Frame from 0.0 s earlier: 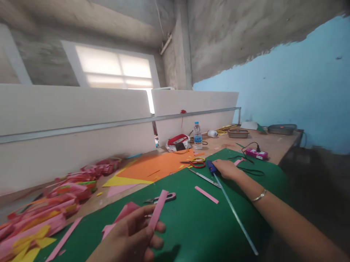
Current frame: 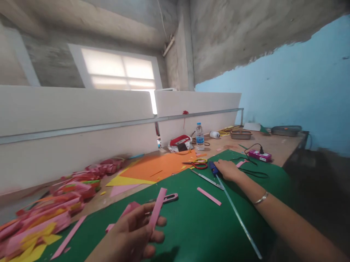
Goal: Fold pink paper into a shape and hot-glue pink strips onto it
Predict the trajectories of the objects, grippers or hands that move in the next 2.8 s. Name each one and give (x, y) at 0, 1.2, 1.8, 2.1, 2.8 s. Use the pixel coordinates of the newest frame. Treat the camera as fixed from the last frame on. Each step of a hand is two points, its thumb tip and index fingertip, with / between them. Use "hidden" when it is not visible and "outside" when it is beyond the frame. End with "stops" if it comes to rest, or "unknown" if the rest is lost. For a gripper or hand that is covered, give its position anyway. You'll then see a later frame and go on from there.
blue hot glue gun: (214, 169) (146, 189) (151, 187) (153, 188) (216, 164)
long pink paper strip: (157, 208) (119, 200) (120, 199) (119, 199) (146, 213)
left hand: (161, 224)/(160, 208) (122, 208)/(122, 192) (122, 208)/(124, 192) (123, 204)/(122, 192) (127, 208)/(124, 211)
right hand: (223, 173)/(215, 169) (148, 200)/(151, 200) (150, 198)/(152, 199) (153, 196)/(156, 194) (196, 156)/(196, 157)

